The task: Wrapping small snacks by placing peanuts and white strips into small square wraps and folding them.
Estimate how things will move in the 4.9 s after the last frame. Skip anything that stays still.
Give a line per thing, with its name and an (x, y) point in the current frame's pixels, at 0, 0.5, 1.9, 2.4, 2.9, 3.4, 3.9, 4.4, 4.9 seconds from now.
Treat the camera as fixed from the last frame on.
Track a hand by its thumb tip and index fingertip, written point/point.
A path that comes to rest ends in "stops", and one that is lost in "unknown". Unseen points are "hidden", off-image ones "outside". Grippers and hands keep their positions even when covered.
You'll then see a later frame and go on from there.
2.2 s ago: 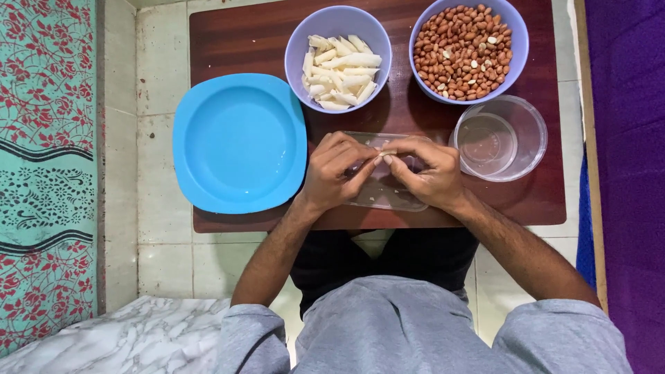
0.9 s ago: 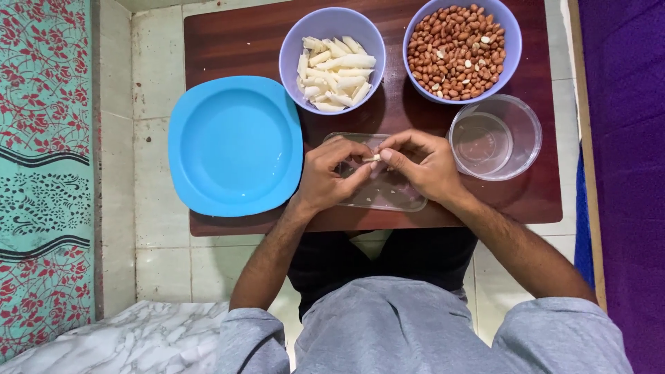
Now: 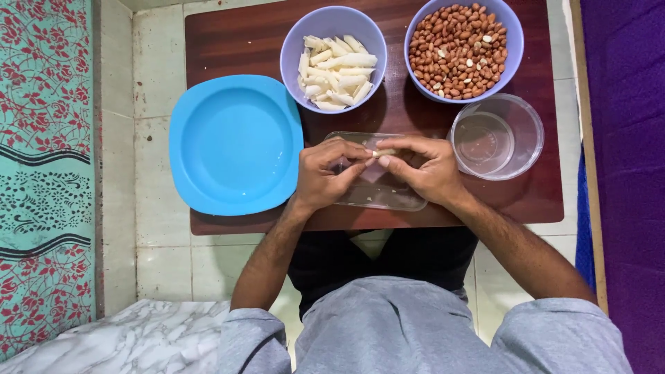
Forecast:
white rolled wrap: (379, 153) (376, 159) (374, 159) (375, 159) (375, 155) (336, 172) (229, 149) (207, 119) (203, 117)
left hand: (372, 159)/(370, 157) (375, 162)/(375, 157) (375, 166)/(376, 153) (377, 165)/(376, 155) (373, 159)/(375, 154) (327, 177)/(325, 182) (223, 158)/(219, 157) (200, 123)/(194, 125) (195, 122)/(190, 124)
right hand: (381, 158)/(379, 144) (380, 161)/(378, 153) (384, 160)/(380, 155) (384, 160)/(380, 155) (382, 155)/(378, 155) (340, 172)/(337, 169) (237, 148)/(233, 147) (203, 112)/(203, 115) (202, 107)/(208, 112)

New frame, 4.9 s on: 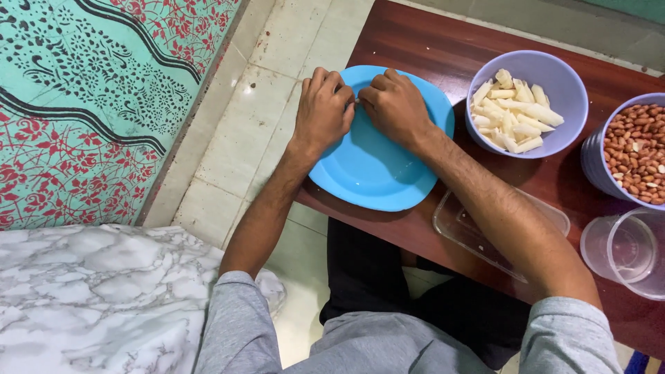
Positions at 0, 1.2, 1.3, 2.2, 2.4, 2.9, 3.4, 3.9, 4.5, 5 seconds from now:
left hand: (350, 103)/(347, 103) (355, 109)/(353, 100) (362, 105)/(355, 95) (524, 136)/(536, 126) (512, 128)/(523, 126) (580, 104)/(599, 57) (580, 99)/(565, 98) (556, 80)/(535, 91) (530, 90)/(527, 92) (548, 82)/(559, 47)
right hand: (364, 92)/(365, 99) (376, 102)/(370, 98) (375, 109)/(373, 99) (554, 113)/(550, 112) (537, 112)/(541, 109) (585, 92)/(579, 93) (573, 97)/(575, 101) (577, 97)/(571, 83) (520, 108)/(524, 104) (558, 80)/(556, 74)

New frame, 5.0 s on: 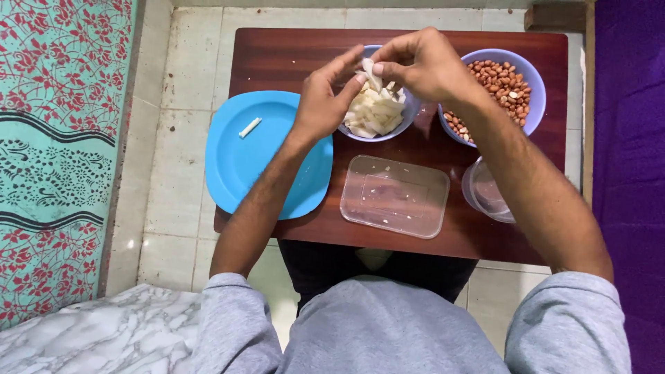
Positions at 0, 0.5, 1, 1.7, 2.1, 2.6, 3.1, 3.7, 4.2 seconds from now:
white square wrap: (371, 73) (369, 83) (371, 92) (392, 132) (402, 191) (405, 205) (410, 200) (406, 198) (404, 200)
left hand: (364, 76)/(362, 45) (376, 83)/(368, 71) (382, 97)/(370, 92) (397, 142)/(391, 128) (393, 199)/(400, 199) (400, 215)/(401, 210) (407, 214)/(407, 211) (408, 214)/(406, 208) (424, 206)/(425, 200)
right hand: (371, 72)/(369, 67) (372, 73)/(379, 72) (377, 94)/(378, 93) (397, 140)/(397, 127) (418, 199)/(407, 189) (413, 216)/(408, 207) (414, 211)/(412, 203) (412, 213)/(411, 205) (502, 147)/(500, 134)

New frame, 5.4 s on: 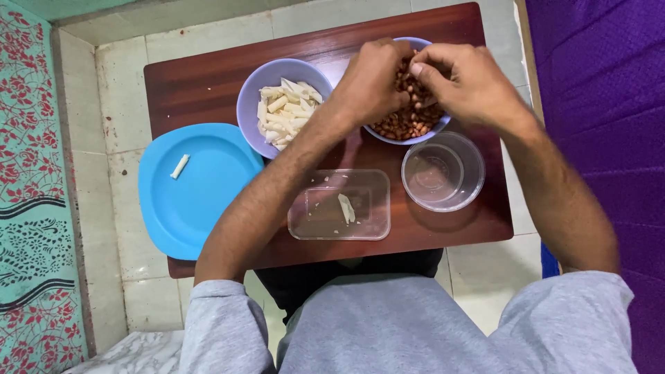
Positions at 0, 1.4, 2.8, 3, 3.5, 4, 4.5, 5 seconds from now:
white square wrap: (346, 209) (346, 209) (336, 234) (337, 235) (331, 235) (331, 224) (333, 215) (335, 209)
pinch of peanuts: (412, 72) (406, 101) hidden hidden hidden hidden hidden hidden
left hand: (405, 94)/(413, 57) (379, 133)/(384, 129) (329, 227)/(328, 229) (331, 229)/(327, 231) (331, 224)/(328, 219) (325, 226)/(322, 226) (331, 231)/(334, 219) (329, 230)/(323, 224)
right hand: (414, 68)/(409, 69) (405, 102)/(402, 92) (343, 242)/(337, 238) (340, 241)/(334, 237) (334, 254)/(326, 253) (345, 237)/(339, 236) (336, 244)/(330, 241) (343, 224)/(335, 224)

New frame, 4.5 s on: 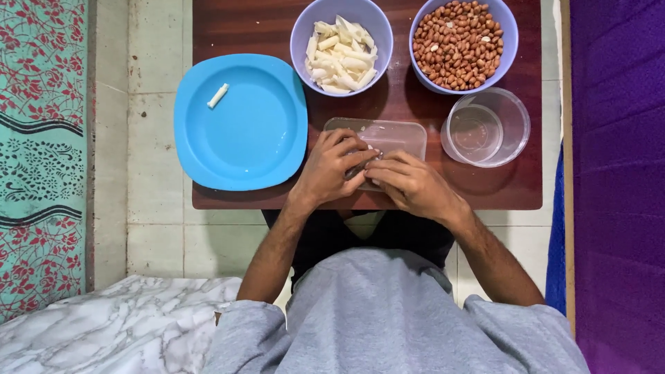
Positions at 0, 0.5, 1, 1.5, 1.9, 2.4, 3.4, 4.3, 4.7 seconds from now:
white square wrap: (372, 154) (371, 152) (374, 147) (375, 144) (374, 143) (374, 143) (376, 140) stops
left hand: (368, 169)/(373, 156) (364, 170)/(359, 163) (367, 162)/(366, 160) (370, 162)/(368, 161) (372, 160)/(369, 160) (371, 159)/(368, 159) (375, 157)/(372, 156) (378, 155)/(375, 156) (380, 152)/(374, 154)
right hand: (375, 179)/(369, 175) (380, 166)/(372, 163) (380, 159)/(376, 159) (381, 159)/(377, 157) (385, 164)/(380, 160) (383, 159)/(378, 156) (382, 156)/(382, 154) (382, 152)/(384, 152) (386, 155)/(384, 148)

